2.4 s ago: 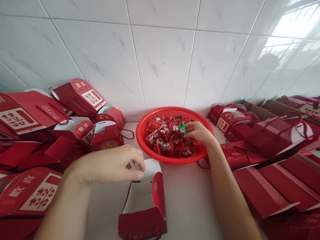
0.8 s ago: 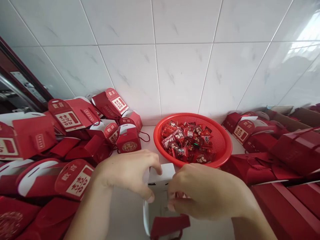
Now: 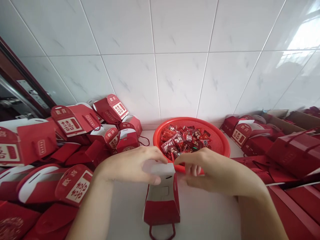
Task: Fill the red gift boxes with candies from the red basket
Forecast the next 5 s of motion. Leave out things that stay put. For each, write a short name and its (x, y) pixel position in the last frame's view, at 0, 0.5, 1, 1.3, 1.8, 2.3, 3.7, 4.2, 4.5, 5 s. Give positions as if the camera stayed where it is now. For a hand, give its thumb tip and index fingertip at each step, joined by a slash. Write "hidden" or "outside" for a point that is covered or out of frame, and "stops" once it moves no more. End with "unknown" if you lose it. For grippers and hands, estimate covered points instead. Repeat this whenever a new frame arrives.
left hand: (160, 180)/(167, 164) (179, 147)/(176, 140) (187, 155)/(191, 143) (183, 140)/(188, 140) (177, 146)/(185, 146) (169, 137)/(173, 132) (180, 139)/(174, 137) (184, 138)/(185, 139) (174, 133)/(177, 132) (176, 145)/(176, 141)
right hand: (184, 179)/(178, 175) (192, 137)/(191, 140) (194, 140)/(192, 139) (197, 144)/(187, 133) (188, 159)/(182, 138) (191, 152)/(188, 146) (187, 138)/(195, 144) (190, 145)/(198, 146) (194, 143)/(201, 144) (194, 143)/(200, 145)

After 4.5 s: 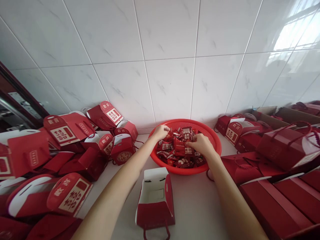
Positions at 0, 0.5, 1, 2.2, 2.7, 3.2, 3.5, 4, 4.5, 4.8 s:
small bunch of red and white candy packets: hidden hidden hidden hidden hidden (174, 135) (180, 133) (182, 134) (184, 131) (192, 128)
left hand: (169, 135)/(172, 135) (172, 147)/(172, 143) (176, 149)/(180, 144) (175, 132)/(178, 129) (168, 145)/(172, 143) (177, 133)/(173, 139) (181, 133)/(183, 131) (184, 143)/(187, 135) (184, 139)/(186, 128) (174, 141)/(181, 138)
right hand: (188, 144)/(194, 145) (188, 144)/(193, 146) (188, 144)/(193, 144) (194, 134)/(193, 132) (193, 134)/(192, 133) (192, 134)/(191, 134) (187, 134)/(187, 136) (186, 134)/(189, 137) (187, 128)/(191, 133) (195, 127)/(197, 131)

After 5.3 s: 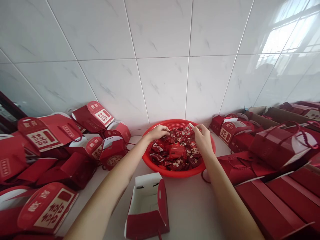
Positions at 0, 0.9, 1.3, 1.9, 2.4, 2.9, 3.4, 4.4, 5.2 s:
small bunch of red and white candy packets: (189, 130) (188, 130) (187, 130) (182, 133) (183, 133) stops
left hand: (170, 135)/(170, 135) (173, 130)/(173, 129) (177, 138)/(175, 125) (179, 139)/(179, 129) (161, 141)/(165, 139) (164, 151)/(161, 150) (167, 148)/(169, 148) (166, 159)/(168, 157) (163, 162)/(169, 157)
right hand: (193, 128)/(193, 129) (186, 131)/(188, 129) (183, 130)/(185, 129) (178, 135)/(181, 132) (179, 133)/(184, 129) (182, 134)/(187, 130) stops

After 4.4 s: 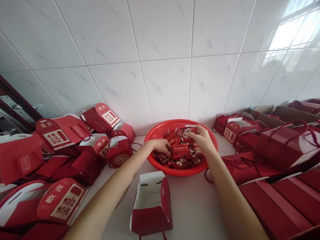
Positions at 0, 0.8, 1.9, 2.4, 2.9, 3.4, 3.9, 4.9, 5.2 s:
left hand: (169, 159)/(171, 157) (166, 161)/(172, 156) (170, 141)/(175, 136) (167, 153)/(178, 145) (173, 143)/(175, 134) (175, 136)/(175, 135) (173, 137)/(173, 129) (171, 133)/(168, 134) (166, 130)/(162, 133)

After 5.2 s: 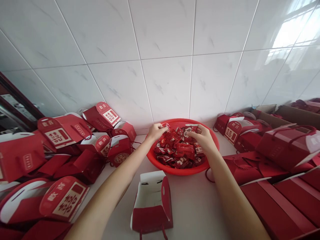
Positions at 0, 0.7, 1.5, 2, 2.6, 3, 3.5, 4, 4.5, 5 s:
small bunch of red and white candy packets: (189, 131) (189, 131) (188, 132) (188, 131) (188, 131) (184, 130) (183, 134) (178, 136) (180, 133) (184, 134)
left hand: (167, 129)/(163, 132) (166, 141)/(163, 142) (174, 152)/(165, 150) (175, 152)/(172, 147) (169, 140)/(169, 140) (163, 138)/(163, 124) (161, 135)/(161, 125) (168, 134)/(166, 126) (171, 139)/(169, 125) (158, 143)/(162, 143)
right hand: (186, 132)/(190, 130) (186, 132)/(188, 128) (186, 132)/(189, 129) (186, 132)/(189, 131) (185, 131)/(188, 128) (184, 131)/(180, 125) (182, 137)/(177, 128) (178, 140)/(174, 130) (179, 136)/(176, 129) (181, 136)/(182, 132)

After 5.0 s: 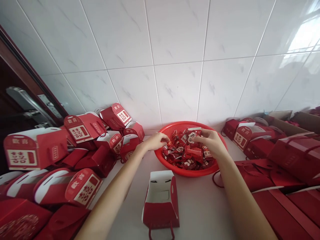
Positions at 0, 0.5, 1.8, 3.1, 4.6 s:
long red and white candy packet: hidden hidden (173, 138) (176, 134) (174, 147)
left hand: (166, 144)/(170, 143) (168, 153)/(169, 152) (172, 142)/(177, 139) (175, 136)/(173, 145) (176, 147)/(175, 148)
right hand: (190, 138)/(190, 135) (189, 138)/(190, 136) (191, 139)/(190, 135) (193, 134)/(192, 131) (189, 134)/(185, 130)

